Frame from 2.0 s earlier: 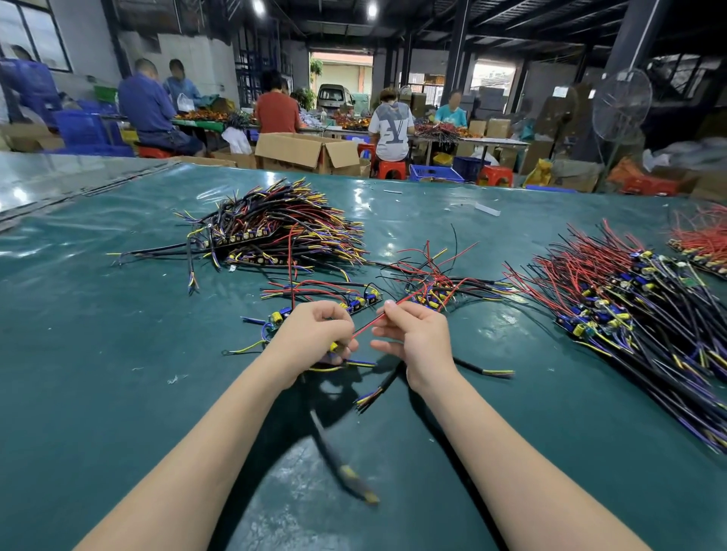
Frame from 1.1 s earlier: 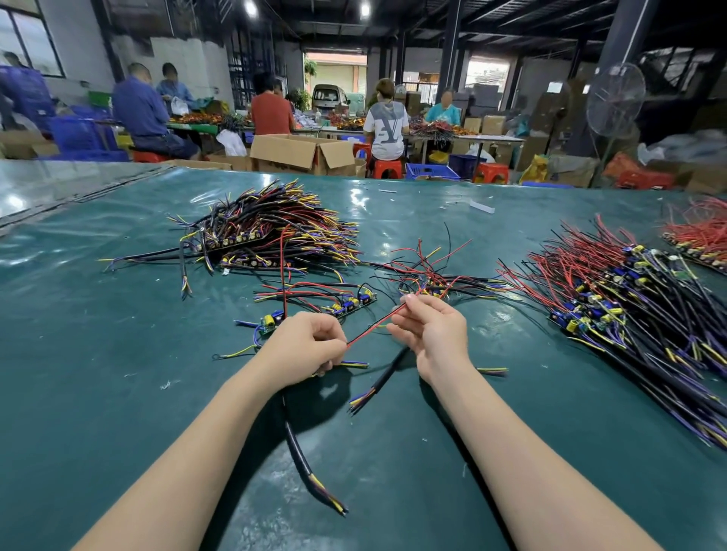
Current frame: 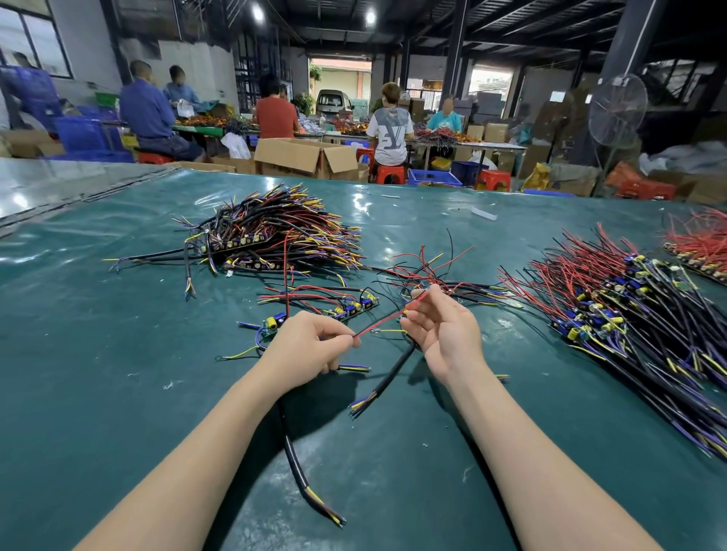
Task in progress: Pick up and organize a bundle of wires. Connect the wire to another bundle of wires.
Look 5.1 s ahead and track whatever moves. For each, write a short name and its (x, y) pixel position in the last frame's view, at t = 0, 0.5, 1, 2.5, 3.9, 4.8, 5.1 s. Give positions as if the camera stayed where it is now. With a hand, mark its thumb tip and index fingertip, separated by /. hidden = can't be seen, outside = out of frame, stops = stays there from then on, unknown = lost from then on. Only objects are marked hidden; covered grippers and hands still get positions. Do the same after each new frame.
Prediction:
small circuit board with red and black leads and black cable: (323, 352) (329, 355) (338, 343) (328, 365) (333, 362) (344, 345) (346, 347)
left hand: (345, 339)/(361, 349) (349, 335)/(358, 341) (349, 346)/(346, 314) (358, 359)/(362, 365) (361, 348)/(376, 356) (353, 342)/(350, 316) (353, 353)/(351, 319)
right hand: (428, 283)/(414, 294) (356, 334)/(351, 328) (353, 334)/(350, 335) (409, 301)/(411, 304) (420, 295)/(422, 298) (356, 331)/(358, 334) (357, 337)/(355, 347)

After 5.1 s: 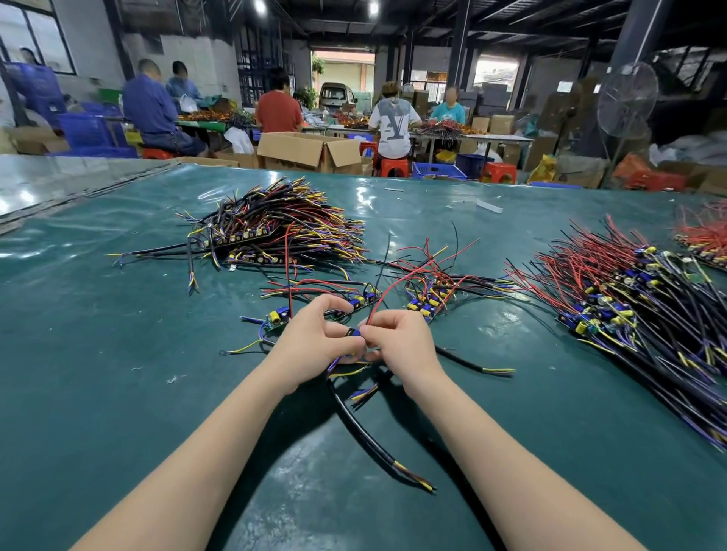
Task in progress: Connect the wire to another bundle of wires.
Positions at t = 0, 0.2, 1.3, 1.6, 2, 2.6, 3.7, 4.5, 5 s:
small circuit board with red and black leads and black cable: (350, 341) (351, 340) (353, 355) (326, 356) (324, 353) (327, 353) (335, 349) (345, 336) (347, 338)
left hand: (357, 347)/(354, 313) (360, 347)/(355, 311) (361, 362)/(371, 350) (347, 345)/(344, 349) (333, 344)/(338, 341) (338, 345)/(357, 345) (353, 339)/(347, 311) (354, 333)/(346, 308) (352, 344)/(365, 333)
right hand: (361, 330)/(359, 340) (361, 324)/(362, 342) (424, 292)/(427, 299) (416, 291)/(416, 298) (410, 295)/(415, 295) (414, 289)/(415, 287) (352, 333)/(355, 328) (361, 332)/(370, 320) (372, 314)/(382, 310)

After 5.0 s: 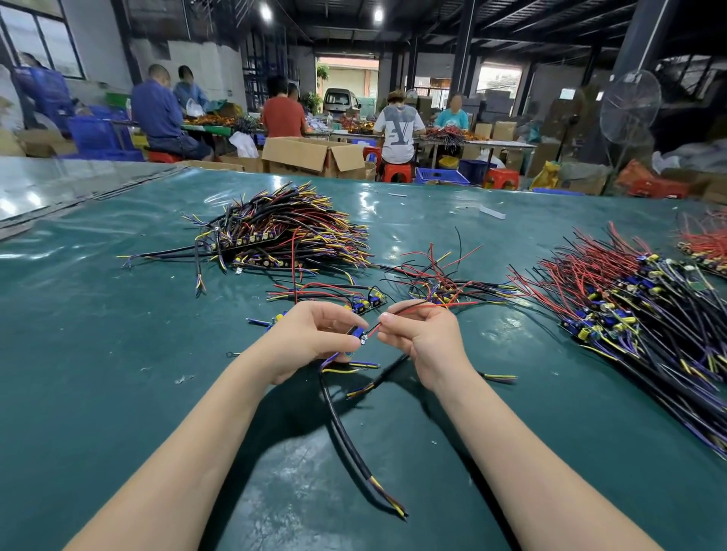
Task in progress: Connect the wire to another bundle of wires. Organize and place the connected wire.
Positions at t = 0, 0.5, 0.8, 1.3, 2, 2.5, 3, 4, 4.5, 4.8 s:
small circuit board with red and black leads and black cable: (352, 341) (330, 358) (324, 356) (334, 352) (336, 344) (340, 348) (327, 353) (328, 353) (335, 345) (336, 351)
left hand: (357, 347)/(370, 337) (339, 357)/(343, 345) (343, 342)/(333, 344) (358, 335)/(362, 337) (336, 338)/(354, 335) (338, 348)/(350, 339) (358, 341)/(331, 338) (351, 343)/(361, 348) (355, 333)/(362, 336) (363, 338)/(373, 344)
right hand: (377, 318)/(387, 314) (406, 307)/(410, 301) (404, 307)/(406, 308) (374, 320)/(379, 316) (365, 324)/(364, 323) (349, 347)/(356, 339) (355, 345)/(361, 339) (423, 291)/(422, 285) (355, 318)/(351, 321) (394, 301)/(395, 298)

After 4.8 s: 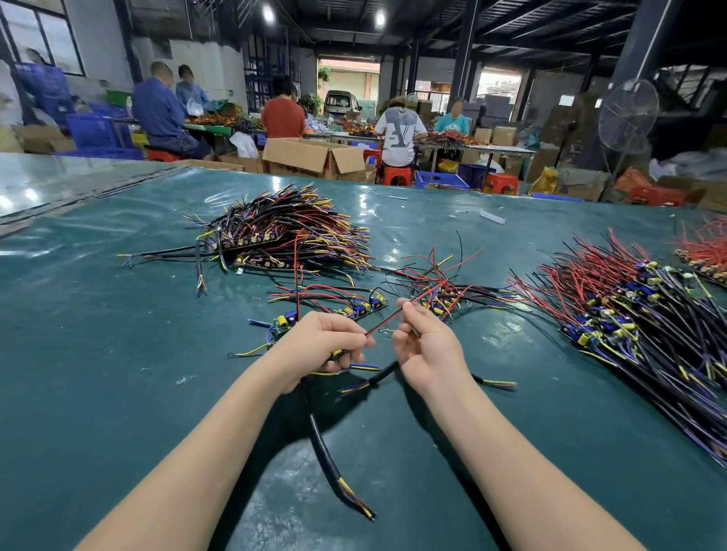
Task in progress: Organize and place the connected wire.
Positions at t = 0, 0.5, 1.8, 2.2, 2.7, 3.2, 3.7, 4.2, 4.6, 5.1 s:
small circuit board with red and black leads and black cable: (337, 353) (344, 360) (354, 339) (354, 338) (358, 337) (364, 349) (359, 359) (340, 358) (346, 346) (342, 350)
left hand: (365, 341)/(375, 347) (363, 351)/(377, 351) (362, 341)/(363, 329) (363, 339)/(356, 325) (369, 338)/(358, 328) (374, 349)/(365, 338) (369, 363)/(362, 346) (364, 345)/(370, 352) (365, 339)/(373, 347) (360, 338)/(361, 347)
right hand: (396, 305)/(397, 301) (435, 300)/(438, 300) (383, 308)/(380, 329) (361, 328)/(362, 335) (370, 321)/(372, 328) (413, 305)/(420, 307) (449, 304)/(448, 303) (447, 296)/(448, 297) (430, 296)/(430, 298) (363, 320)/(363, 330)

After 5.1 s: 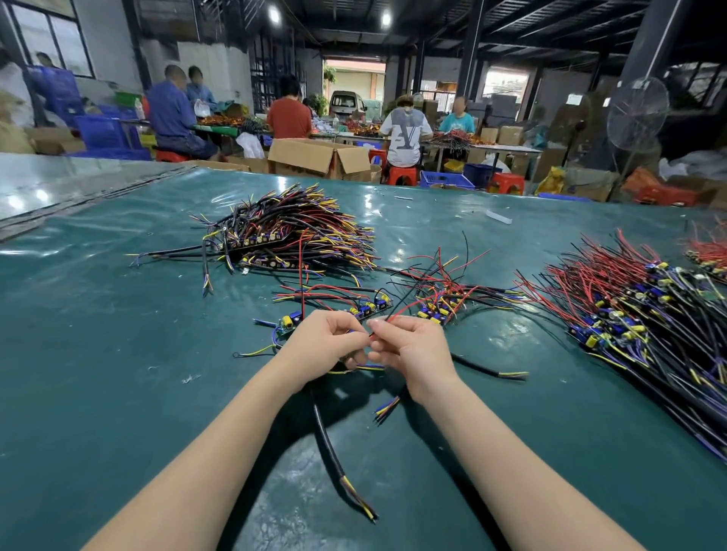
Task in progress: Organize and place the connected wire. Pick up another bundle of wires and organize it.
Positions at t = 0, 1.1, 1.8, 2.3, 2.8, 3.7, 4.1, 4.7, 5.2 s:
small circuit board with red and black leads and black cable: (348, 350) (339, 353) (339, 348) (350, 346) (362, 336) (347, 317) (340, 306) (333, 301) (343, 304)
left hand: (366, 338)/(367, 346) (366, 347)/(377, 349) (354, 332)/(351, 333) (366, 334)/(363, 337) (371, 336)/(377, 326) (355, 317)/(366, 304) (345, 300)/(348, 291) (327, 289)/(341, 290) (336, 295)/(338, 291)
right hand: (369, 320)/(368, 330) (439, 295)/(433, 306) (376, 316)/(375, 322) (360, 326)/(364, 333) (379, 321)/(386, 321) (463, 278)/(443, 288) (360, 341)/(365, 347) (374, 332)/(336, 325) (369, 334)/(355, 333)

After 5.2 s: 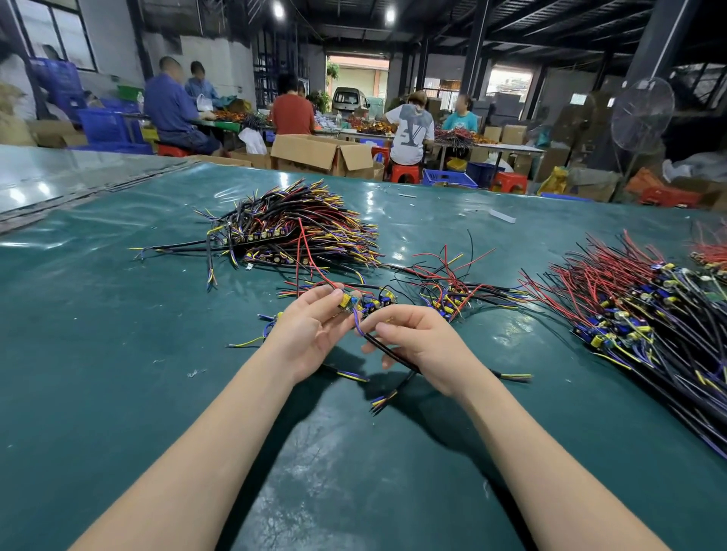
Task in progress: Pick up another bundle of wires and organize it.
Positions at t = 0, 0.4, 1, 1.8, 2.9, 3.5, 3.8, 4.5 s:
small circuit board with red and black leads and black cable: (349, 301) (355, 300) (356, 294) (361, 303) (352, 317) (350, 310) (346, 310) (342, 320)
left hand: (342, 291)/(344, 287) (349, 287)/(352, 281) (348, 284)/(346, 277) (356, 288)/(356, 295) (373, 315)/(370, 314) (354, 298)/(367, 303) (354, 293)/(364, 299) (362, 330)/(351, 309)
right hand: (374, 331)/(361, 330) (368, 333)/(355, 328) (377, 315)/(382, 315) (362, 336)/(368, 340) (373, 341)/(371, 352) (379, 328)/(370, 332) (379, 322)/(375, 330) (375, 332)/(380, 345)

